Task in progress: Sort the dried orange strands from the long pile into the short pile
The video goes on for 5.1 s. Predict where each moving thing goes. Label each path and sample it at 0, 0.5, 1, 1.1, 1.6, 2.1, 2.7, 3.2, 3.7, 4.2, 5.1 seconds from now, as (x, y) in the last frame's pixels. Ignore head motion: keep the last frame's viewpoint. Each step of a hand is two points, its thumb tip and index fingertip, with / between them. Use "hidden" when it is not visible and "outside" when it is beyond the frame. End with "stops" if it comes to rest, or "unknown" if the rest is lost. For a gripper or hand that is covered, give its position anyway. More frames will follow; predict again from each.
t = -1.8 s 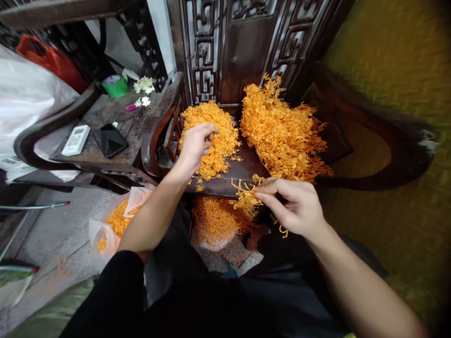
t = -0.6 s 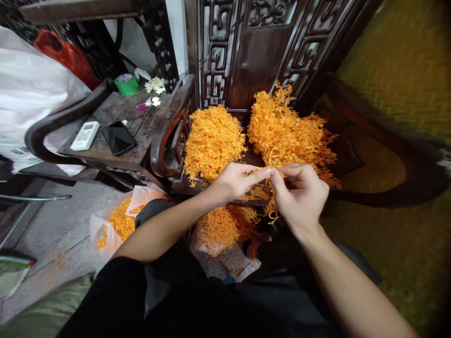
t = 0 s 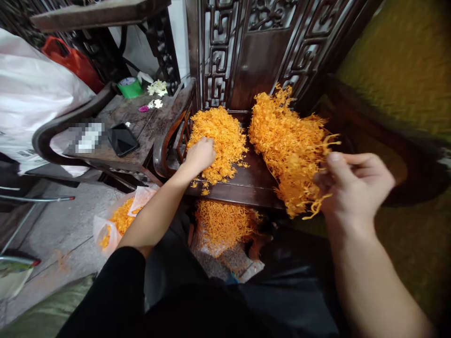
branching dried orange sprig: (314, 178) (308, 193) (285, 198) (271, 194) (258, 210) (268, 226) (250, 202) (258, 205) (258, 198) (259, 192) (274, 189)
left hand: (212, 151)/(213, 149) (208, 152)/(207, 125) (256, 183)/(260, 186) (255, 181)/(260, 182) (266, 189)/(261, 176) (259, 204)/(277, 179) (248, 186)/(267, 181) (252, 188)/(264, 189) (261, 194)/(266, 185) (219, 141)/(225, 138) (225, 140)/(225, 145)
right hand: (329, 153)/(345, 163) (322, 161)/(334, 179) (328, 152)/(321, 194) (288, 168)/(292, 191) (258, 195)/(260, 195) (260, 191)/(261, 198) (263, 198)/(268, 210) (262, 195)/(268, 204) (261, 195)/(267, 201) (271, 188)/(270, 196) (297, 179)/(292, 187)

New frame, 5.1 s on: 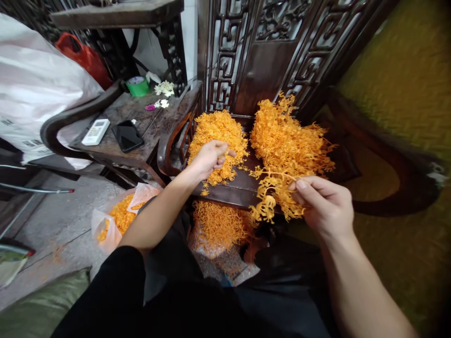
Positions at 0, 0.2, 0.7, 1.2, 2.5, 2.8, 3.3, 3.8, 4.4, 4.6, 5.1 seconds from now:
branching dried orange sprig: (273, 191) (275, 189) (288, 189) (273, 189) (253, 177) (254, 180) (254, 196) (265, 198) (272, 189) (269, 190) (333, 162)
left hand: (229, 140)/(228, 145) (257, 159)/(257, 173) (252, 169)/(262, 161) (272, 174)/(260, 183) (260, 163)/(260, 172) (264, 179)/(263, 181) (265, 192)/(260, 195) (269, 195)/(265, 199) (269, 197)/(270, 197) (270, 195)/(270, 197) (257, 166)/(252, 173)
right hand: (296, 182)/(291, 190) (294, 181)/(289, 188) (320, 174)/(314, 181) (297, 172)/(292, 178) (264, 178)/(268, 182) (263, 183)/(262, 185) (265, 195)/(257, 193) (268, 195)/(263, 197) (267, 183)/(274, 182) (263, 186)/(271, 184) (320, 161)/(339, 171)

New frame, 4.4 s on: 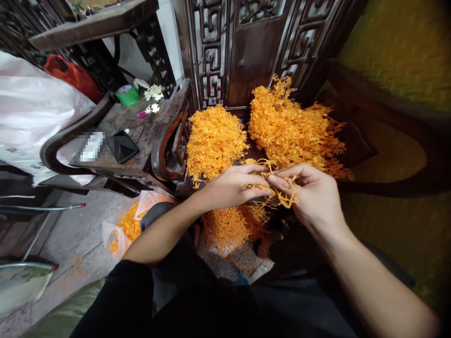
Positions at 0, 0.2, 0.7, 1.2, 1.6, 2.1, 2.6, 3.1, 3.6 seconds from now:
branching dried orange sprig: (273, 185) (270, 187) (338, 147) (274, 184) (282, 176) (247, 173) (259, 174) (269, 175) (274, 182)
left hand: (270, 195)/(272, 193) (272, 192)/(273, 193) (252, 164)/(248, 171) (207, 147)/(208, 136) (234, 141)/(237, 136) (248, 154)/(241, 141) (269, 179)/(261, 167) (264, 182)/(259, 170) (273, 195)/(267, 187)
right hand: (266, 180)/(275, 177) (262, 183)/(272, 179) (322, 147)/(346, 156) (276, 173)/(282, 167) (278, 178)/(277, 158) (263, 192)/(261, 170) (268, 175)/(271, 179) (310, 157)/(317, 158) (289, 156)/(297, 161)

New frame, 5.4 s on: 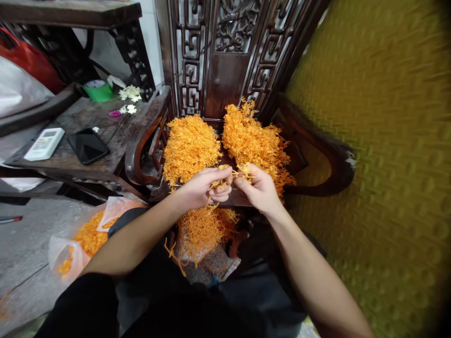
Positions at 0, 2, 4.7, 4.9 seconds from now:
branching dried orange sprig: (229, 180) (215, 178) (216, 231) (214, 235)
left hand: (234, 173)/(229, 186) (228, 163)/(232, 168) (214, 223)/(213, 221) (211, 226)/(214, 222)

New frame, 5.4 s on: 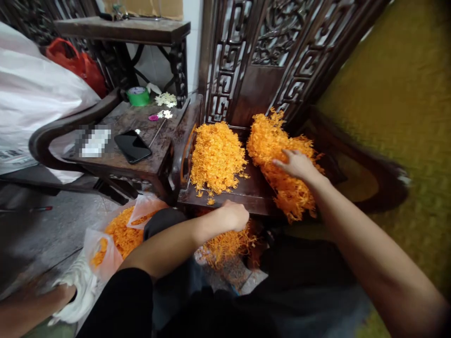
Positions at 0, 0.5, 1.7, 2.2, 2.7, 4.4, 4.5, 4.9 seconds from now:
bushy dried orange sprig: hidden hidden outside (365, 122) (301, 169) (349, 170) (348, 168) (300, 203)
left hand: (245, 227)/(241, 223) (277, 200)/(271, 190) (286, 181)/(279, 175) (284, 180)/(281, 172) (296, 174)/(293, 155) unknown
right hand: (273, 159)/(283, 150) (283, 162)/(290, 161) outside unknown

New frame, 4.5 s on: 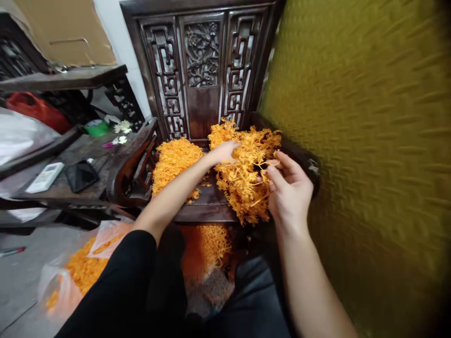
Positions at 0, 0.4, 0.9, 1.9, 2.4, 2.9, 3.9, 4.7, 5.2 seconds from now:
bushy dried orange sprig: (248, 171) (192, 211) (184, 255) (181, 258) (202, 257) (183, 241) (226, 227) (227, 208) (180, 225)
right hand: (265, 166)/(276, 153) (199, 199)/(208, 184) (180, 214)/(183, 222) (167, 239)/(183, 248) (178, 222)/(192, 236) (178, 221)/(185, 233) (216, 186)/(220, 198) (227, 171)/(232, 182) (191, 192)/(186, 195)

